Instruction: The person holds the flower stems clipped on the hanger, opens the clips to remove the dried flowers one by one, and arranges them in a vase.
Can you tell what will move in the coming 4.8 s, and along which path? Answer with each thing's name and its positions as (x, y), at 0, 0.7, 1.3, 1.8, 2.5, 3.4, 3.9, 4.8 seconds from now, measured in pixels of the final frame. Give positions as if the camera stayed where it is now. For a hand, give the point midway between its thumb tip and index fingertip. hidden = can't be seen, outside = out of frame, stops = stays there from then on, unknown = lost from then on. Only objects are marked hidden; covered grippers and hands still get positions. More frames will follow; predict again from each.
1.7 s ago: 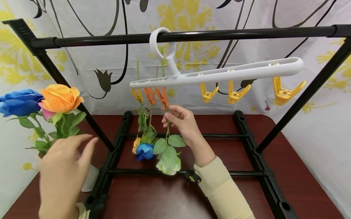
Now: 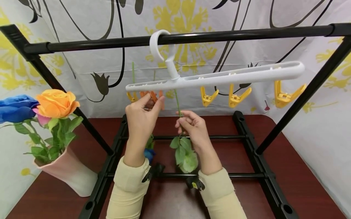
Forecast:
pale green rose: (186, 158) (224, 152) (213, 136) (228, 144) (233, 151) (174, 140) (193, 127) (167, 77)
white hanger with clips: (197, 80) (190, 80) (183, 77) stops
left hand: (165, 100) (158, 107) (156, 136) (182, 149) (181, 152) (160, 142) (144, 136) (103, 118)
right hand: (180, 116) (209, 126) (209, 135) (183, 145) (179, 143) (179, 132) (199, 115) (156, 118)

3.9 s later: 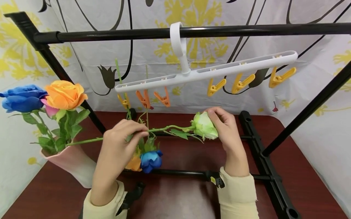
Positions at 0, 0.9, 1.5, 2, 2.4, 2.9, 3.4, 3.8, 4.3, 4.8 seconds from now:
pale green rose: (202, 126) (177, 73) (140, 61) (115, 66) (85, 54) (74, 68) (88, 70) (74, 68) (71, 66) (71, 66)
blue rose with thin stem: (151, 159) (151, 159) (151, 159) (155, 166) (163, 164) (163, 164) (164, 163) (164, 164) (162, 164) (161, 169)
left hand: (151, 132) (111, 113) (96, 111) (85, 117) (75, 117) (72, 127) (72, 127) (68, 126) (127, 118) (151, 104)
right hand: (208, 114) (163, 115) (156, 114) (151, 117) (153, 118) (155, 118) (156, 117) (156, 118) stops

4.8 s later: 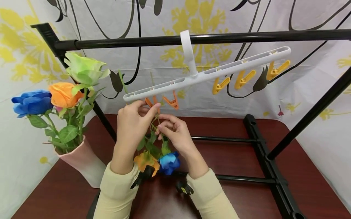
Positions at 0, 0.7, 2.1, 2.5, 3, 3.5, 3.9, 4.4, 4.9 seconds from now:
blue rose with thin stem: (169, 162) (173, 160) (212, 161) (203, 166) (204, 167) (205, 169) (198, 166) (177, 143) (152, 115)
white hanger with clips: (203, 75) (202, 76) (194, 77) stops
left hand: (158, 106) (158, 107) (151, 125) (170, 141) (172, 150) (171, 156) (160, 158) (137, 147) (114, 127)
right hand: (161, 122) (165, 122) (185, 146) (172, 151) (172, 148) (172, 149) (176, 146) (168, 129) unknown

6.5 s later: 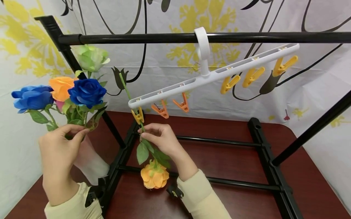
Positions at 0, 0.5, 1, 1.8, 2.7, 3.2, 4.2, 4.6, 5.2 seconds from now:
blue rose with thin stem: (87, 94) (90, 100) (96, 100) stops
yellow-orange rose: (155, 175) (157, 176) (160, 174) (163, 172) (168, 171) (169, 172) (199, 180) (206, 181) (200, 184)
white hanger with clips: (212, 76) (212, 76) (212, 76) (210, 75) (219, 76) (219, 75) (216, 81) (206, 83) (206, 83)
left hand: (88, 129) (87, 132) (112, 135) (144, 120) (149, 118) (149, 117) (145, 116) (159, 141) (165, 170)
right hand: (143, 134) (144, 135) (146, 135) (148, 135) (154, 131) (154, 133) (173, 152) (174, 161) (164, 175)

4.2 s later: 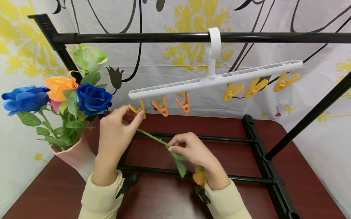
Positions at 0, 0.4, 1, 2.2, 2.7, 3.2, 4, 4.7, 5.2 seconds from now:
yellow-orange rose: (199, 175) (205, 177) (200, 181) (201, 164) (196, 136) (185, 106) (133, 71) (101, 72) (78, 72)
white hanger with clips: (215, 80) (206, 81) stops
left hand: (143, 115) (157, 140) (164, 167) (144, 163) (124, 152) (109, 132) (80, 121) (73, 127) (74, 134)
right hand: (171, 150) (173, 158) (163, 173) (191, 142) (179, 145) (160, 154) (109, 151) (88, 153) (86, 155)

